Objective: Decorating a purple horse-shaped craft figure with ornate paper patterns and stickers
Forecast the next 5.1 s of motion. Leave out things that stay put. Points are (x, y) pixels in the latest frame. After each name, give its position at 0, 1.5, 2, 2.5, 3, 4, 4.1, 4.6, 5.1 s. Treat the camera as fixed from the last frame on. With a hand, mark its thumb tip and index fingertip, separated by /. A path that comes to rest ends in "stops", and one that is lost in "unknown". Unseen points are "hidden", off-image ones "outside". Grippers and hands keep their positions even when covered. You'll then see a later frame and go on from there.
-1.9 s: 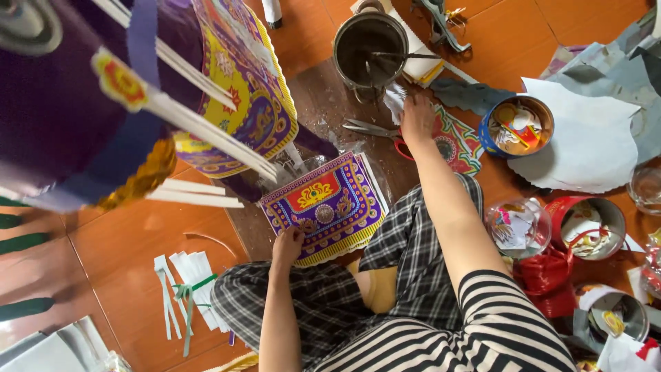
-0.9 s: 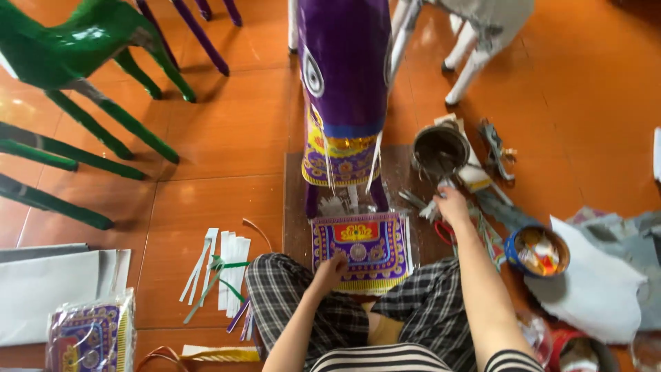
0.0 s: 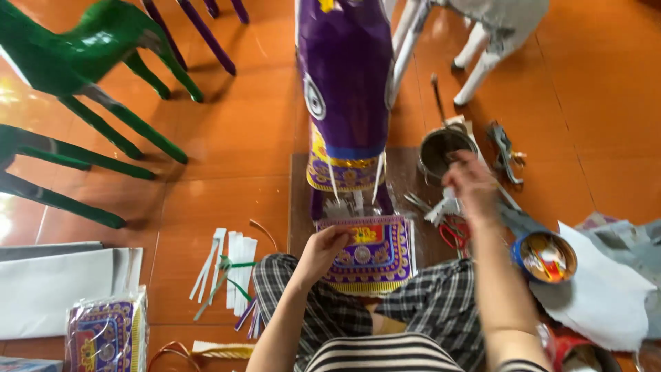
white feathered paper cutout: (442, 209) (442, 209) (439, 227) (423, 227) (381, 271) (379, 265) (377, 266) (372, 268) (364, 261)
thin dark glue brush: (441, 109) hidden (488, 169) stops
left hand: (344, 236)/(353, 232) (373, 219)/(385, 188) (310, 275)/(311, 272) (327, 267)/(324, 267) (401, 263)/(393, 256) (385, 262)/(384, 250) (388, 265)/(385, 249) (373, 253)/(375, 251) (371, 249)/(369, 236)
right hand: (449, 168)/(448, 162) (502, 147)/(497, 141) (450, 199)/(455, 206) (424, 237)/(427, 243) (401, 258)/(400, 247) (386, 253)/(388, 253) (385, 254)/(388, 253) (401, 248)/(402, 248) (425, 246)/(434, 227)

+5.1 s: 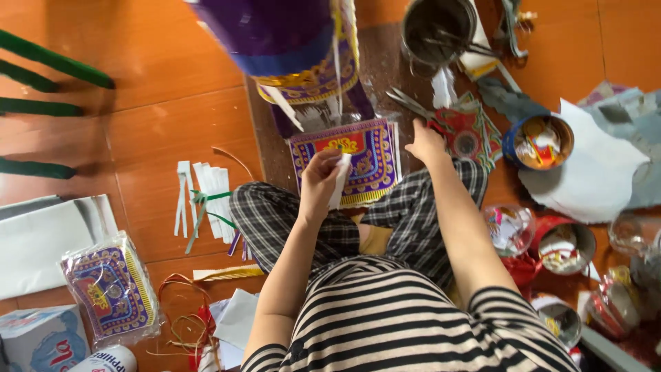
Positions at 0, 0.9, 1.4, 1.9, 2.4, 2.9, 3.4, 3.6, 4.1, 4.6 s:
white feathered paper cutout: (340, 178) (278, 53) outside outside outside outside outside stops
white feathered paper cutout: (396, 160) (430, 140) stops
left hand: (343, 167)/(339, 152) (295, 71)/(289, 65) outside outside outside outside outside outside outside (228, 123)/(190, 97)
right hand: (407, 147)/(415, 125) (305, 60)/(311, 30) outside outside outside outside outside outside outside (462, 6)/outside

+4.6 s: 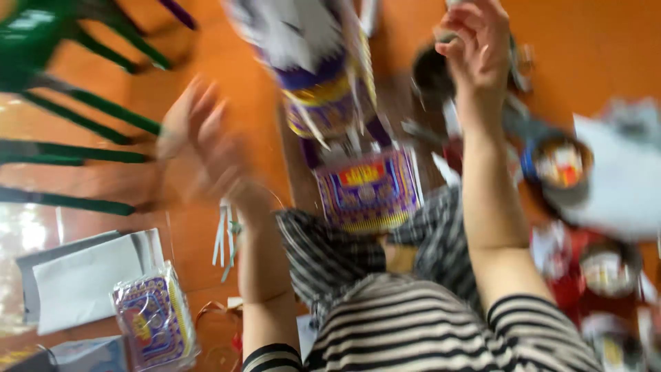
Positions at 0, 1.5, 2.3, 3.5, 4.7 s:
round blue tin of stickers: (559, 163) (559, 163) (559, 163) (574, 173) (526, 152)
left hand: (256, 167)/(227, 148) (408, 201)/(401, 194) (444, 256)/(464, 240) (465, 259)/(480, 241) (466, 256)/(481, 237)
right hand: (432, 59)/(467, 22) (506, 305)/(514, 294) (470, 237)/(474, 226) (525, 194)/(518, 193) (559, 225)/(570, 240)

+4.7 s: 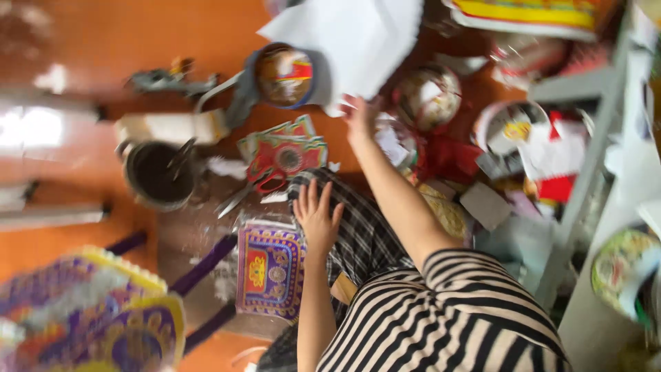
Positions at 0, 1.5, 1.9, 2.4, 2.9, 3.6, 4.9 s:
decorated purple paper horse: (88, 315) outside (9, 160) outside outside (211, 105) (211, 105)
left hand: (344, 204)/(332, 182) (157, 370)/outside (267, 247)/(252, 235) (331, 226)/(323, 203) (327, 227)/(320, 204) (217, 359)/(222, 362) outside
right hand: (355, 96)/(374, 90) (169, 310)/(154, 291) (141, 141)/(127, 128) (189, 30)/(187, 4) (192, 27)/(197, 3) (154, 223)/(161, 223) unknown

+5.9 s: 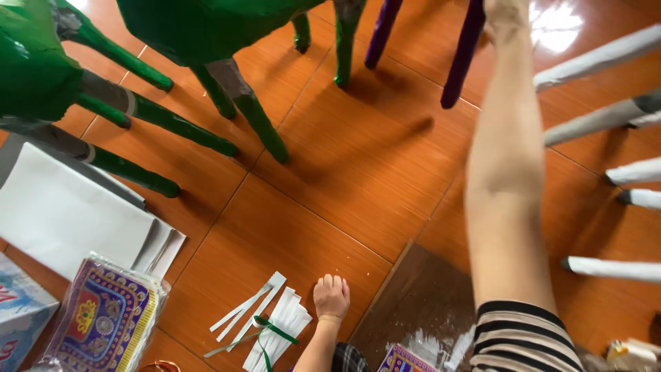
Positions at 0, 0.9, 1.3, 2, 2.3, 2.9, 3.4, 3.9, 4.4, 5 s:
plain purple paper horse: (454, 26) (525, 365) outside (574, 363) (593, 340) (586, 321) (586, 321) (615, 339) (620, 322) (613, 346)
left hand: (343, 279)/(340, 283) (435, 364)/(442, 350) outside/(436, 352) outside/(435, 361) (451, 370)/(445, 358) (421, 358)/(418, 330) (408, 355)/(408, 337) (437, 364)/(430, 344) (435, 362)/(430, 345) (443, 365)/(435, 349)

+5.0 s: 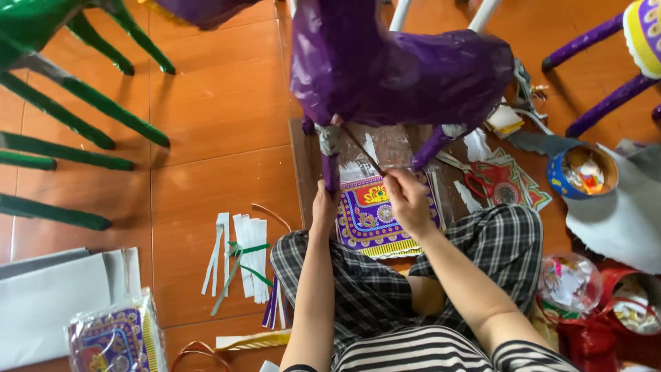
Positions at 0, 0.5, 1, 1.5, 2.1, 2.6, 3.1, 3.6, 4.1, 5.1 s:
plain purple paper horse: (377, 72) (361, 58) (371, 58) (370, 56) (379, 49) (380, 44) (386, 143) stops
thin dark glue brush: (362, 150) (492, 126) (333, 140) (422, 129) (474, 122) (511, 87) (503, 96) hidden hidden (507, 153)
ornate purple and yellow paper sheet: (380, 215) (380, 215) (380, 215) (380, 215) (380, 215) (380, 215) (380, 215) (381, 220) (388, 229) (388, 231)
left hand: (342, 190)/(330, 186) (343, 184)/(330, 182) (341, 185)/(327, 185) (341, 183)/(327, 182) (341, 184)/(326, 182) (339, 183)/(325, 173) (355, 221)/(348, 211) (370, 247)/(359, 207) (368, 262)/(360, 219) (369, 252)/(360, 219)
right hand: (384, 177)/(377, 176) (477, 150)/(479, 146) (344, 163)/(345, 162) (432, 164)/(423, 165) (472, 152)/(470, 152) (490, 106)/(492, 106) (482, 160)/(481, 158) (496, 183)/(490, 172) (429, 225)/(422, 222) (515, 167)/(508, 164)

